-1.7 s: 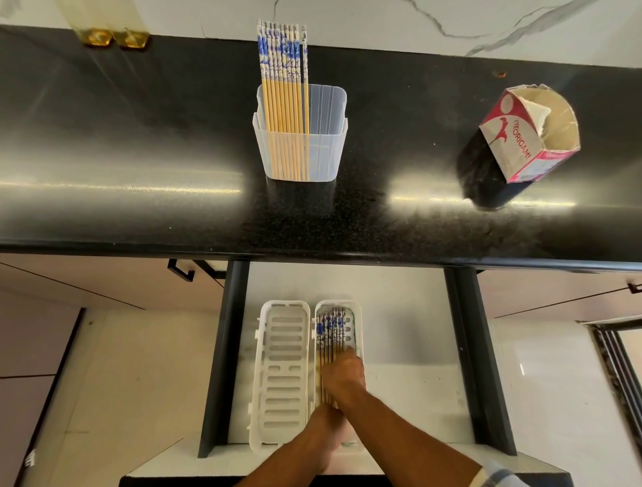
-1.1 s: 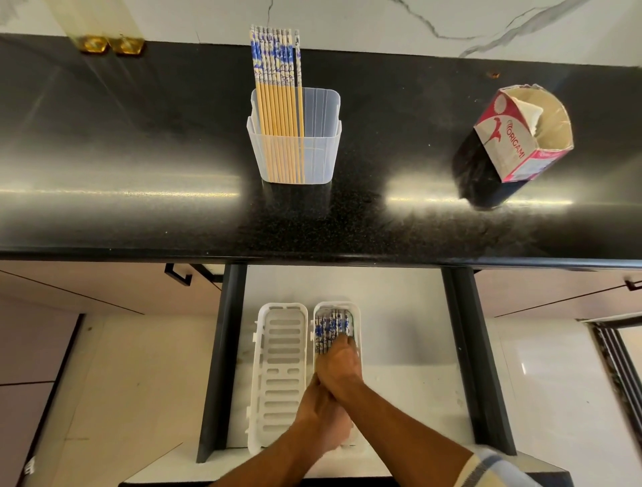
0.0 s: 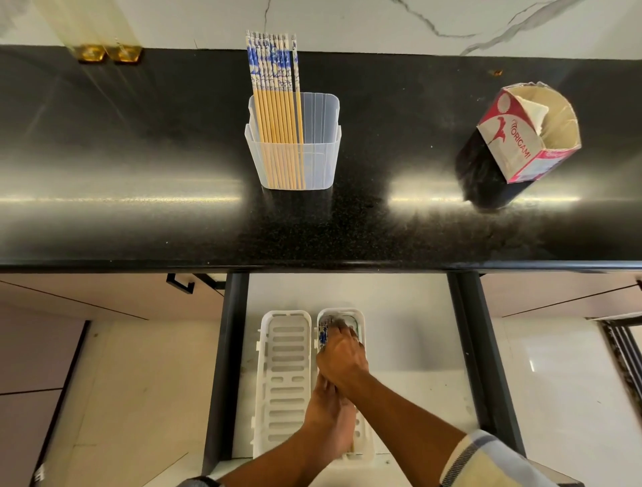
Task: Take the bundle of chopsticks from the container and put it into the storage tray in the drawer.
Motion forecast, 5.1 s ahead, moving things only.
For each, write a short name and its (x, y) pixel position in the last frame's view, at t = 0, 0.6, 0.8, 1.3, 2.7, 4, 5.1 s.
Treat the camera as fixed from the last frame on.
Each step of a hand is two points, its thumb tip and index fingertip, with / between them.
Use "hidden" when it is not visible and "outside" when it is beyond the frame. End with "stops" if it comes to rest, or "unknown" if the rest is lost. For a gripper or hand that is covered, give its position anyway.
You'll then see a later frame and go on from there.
bundle of blue-patterned wooden chopsticks: (330, 362) (335, 382) stops
small bundle of blue-patterned wooden chopsticks: (295, 112) (295, 112) (295, 112) (295, 112) outside (347, 370) (355, 377)
left hand: (321, 380)/(328, 361) (356, 382)/(347, 372) (335, 273)/(335, 258) (264, 24)/(255, 5) outside (355, 378)/(357, 369) (360, 373)/(358, 378)
right hand: (323, 349)/(330, 324) (365, 315)/(352, 304) (391, 241)/(375, 230) (322, 50)/(315, 43) outside (368, 372)/(369, 372) (371, 370)/(370, 372)

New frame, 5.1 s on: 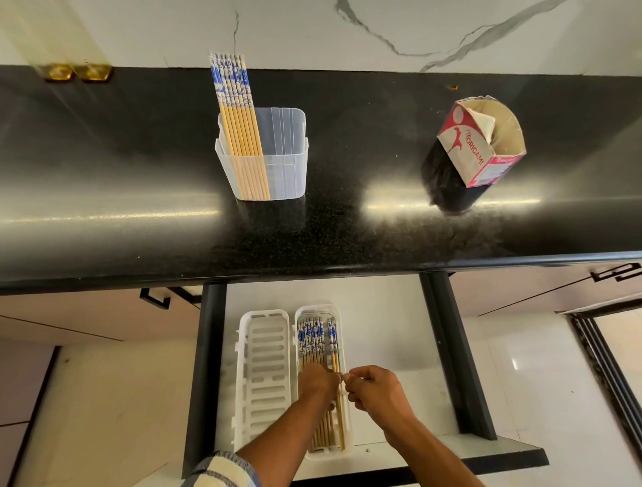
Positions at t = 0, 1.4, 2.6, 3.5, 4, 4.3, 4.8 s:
single blue-patterned wooden chopstick: (253, 128) (253, 128) (256, 135) (319, 211) (323, 357) (327, 372) (331, 377)
left hand: (339, 377)/(337, 382) (327, 368)/(331, 368) (216, 52)/(222, 49) (305, 180)/(314, 175) (327, 323)/(331, 323) (325, 335)/(327, 334) (324, 340)/(321, 334)
right hand: (348, 373)/(348, 375) (342, 392)/(333, 390) (253, 100)/(252, 103) (317, 175)/(306, 176) (323, 361)/(320, 361) (325, 391)/(327, 387) (320, 382)/(323, 373)

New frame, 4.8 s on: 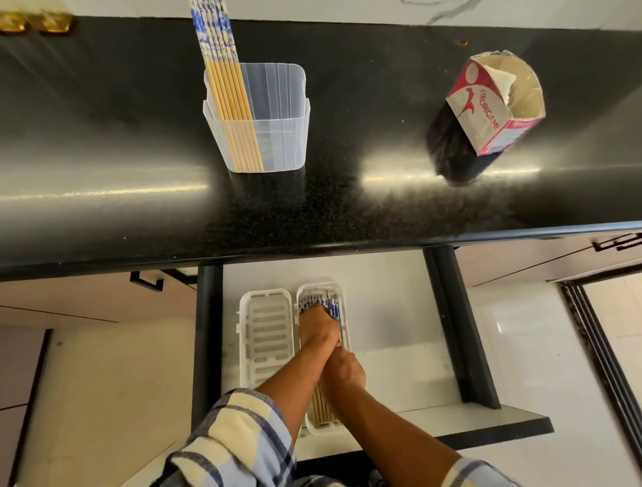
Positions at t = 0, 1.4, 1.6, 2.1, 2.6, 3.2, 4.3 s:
left hand: (327, 318)/(323, 312) (333, 291)/(325, 303) (337, 297)/(329, 301) (322, 315)/(325, 299) (322, 342)/(325, 309) (302, 212)/(303, 197) (219, 46)/(222, 48)
right hand: (325, 360)/(327, 350) (327, 369)/(331, 370) (328, 371)/(331, 369) (334, 371)/(330, 367) (322, 393)/(320, 376) (308, 263)/(304, 264) (235, 91)/(234, 95)

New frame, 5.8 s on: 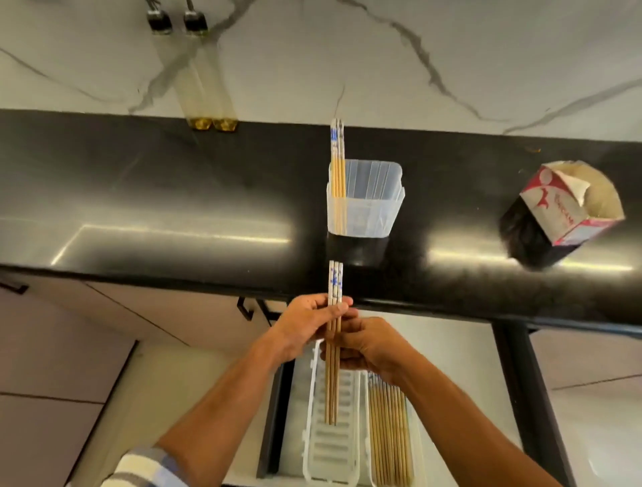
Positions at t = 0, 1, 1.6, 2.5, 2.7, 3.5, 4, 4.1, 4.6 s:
small bundle of blue-patterned wooden chopsticks: (333, 341) (319, 391) (317, 394) (314, 349) stops
small bundle of blue-patterned wooden chopsticks: (338, 178) (338, 178) (338, 178) (338, 178) (338, 178) (338, 174) (348, 121) (353, 94) (365, 197)
left hand: (343, 310)/(349, 306) (312, 349)/(314, 345) (312, 350)/(315, 347) (307, 287)/(309, 280) (313, 167)/(313, 158) (339, 142)/(341, 142) (350, 86)/(354, 83) (353, 56)/(358, 55) (366, 162)/(373, 155)
right hand: (333, 340)/(327, 340) (322, 389)/(322, 391) (334, 389)/(336, 387) (335, 333)/(324, 332) (362, 197)/(359, 190) (336, 176)/(336, 177) (348, 126)/(345, 130) (353, 102)/(349, 108) (362, 213)/(355, 216)

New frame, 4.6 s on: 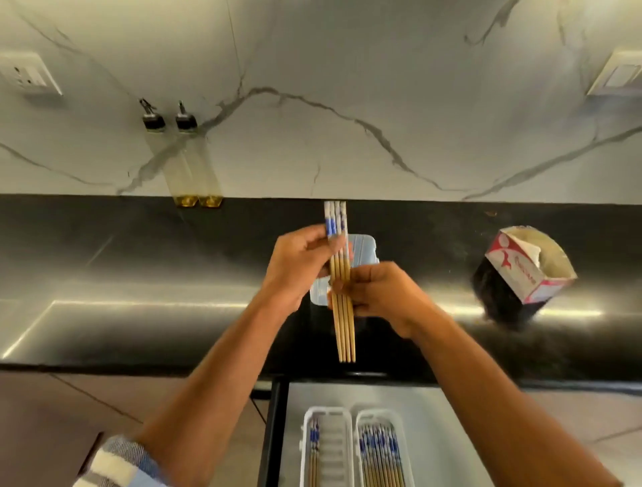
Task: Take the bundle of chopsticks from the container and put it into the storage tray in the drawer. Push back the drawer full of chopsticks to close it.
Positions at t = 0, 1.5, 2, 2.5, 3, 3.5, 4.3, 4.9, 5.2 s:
small bundle of blue-patterned wooden chopsticks: (341, 281) outside outside outside outside outside outside outside outside
left hand: (340, 247)/(346, 241) (329, 454)/(333, 450) (320, 461)/(332, 479) (313, 459)/(332, 469) (312, 480)/outside (311, 478)/outside outside (328, 418)/(325, 400) outside/(311, 471)
right hand: (340, 293)/(334, 295) (322, 479)/(326, 464) (323, 476)/(329, 477) (328, 473)/(338, 479) outside outside outside (363, 432)/(357, 410) outside/(436, 474)

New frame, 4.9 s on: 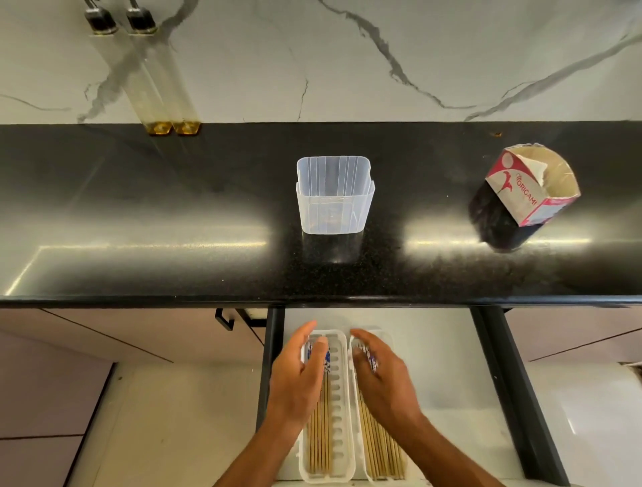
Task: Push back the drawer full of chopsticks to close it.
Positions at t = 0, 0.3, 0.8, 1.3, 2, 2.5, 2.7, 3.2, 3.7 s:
black-edged kitchen drawer: (393, 407) (393, 407) (393, 407) (393, 407) (389, 367) (382, 329) (378, 319) stops
left hand: (322, 337)/(318, 322) (324, 433)/(307, 383) outside/(303, 452) outside/(299, 451) (301, 434)/(292, 392) (304, 353)/(288, 296) (295, 330)/(287, 276) (289, 311)/(285, 270) (278, 306)/(284, 270)
right hand: (355, 348)/(351, 330) (430, 406)/(424, 380) outside/(469, 479) outside/(475, 473) (477, 433)/(466, 399) (449, 350)/(455, 312) (440, 327)/(448, 286) (436, 312)/(442, 276) (438, 309)/(443, 273)

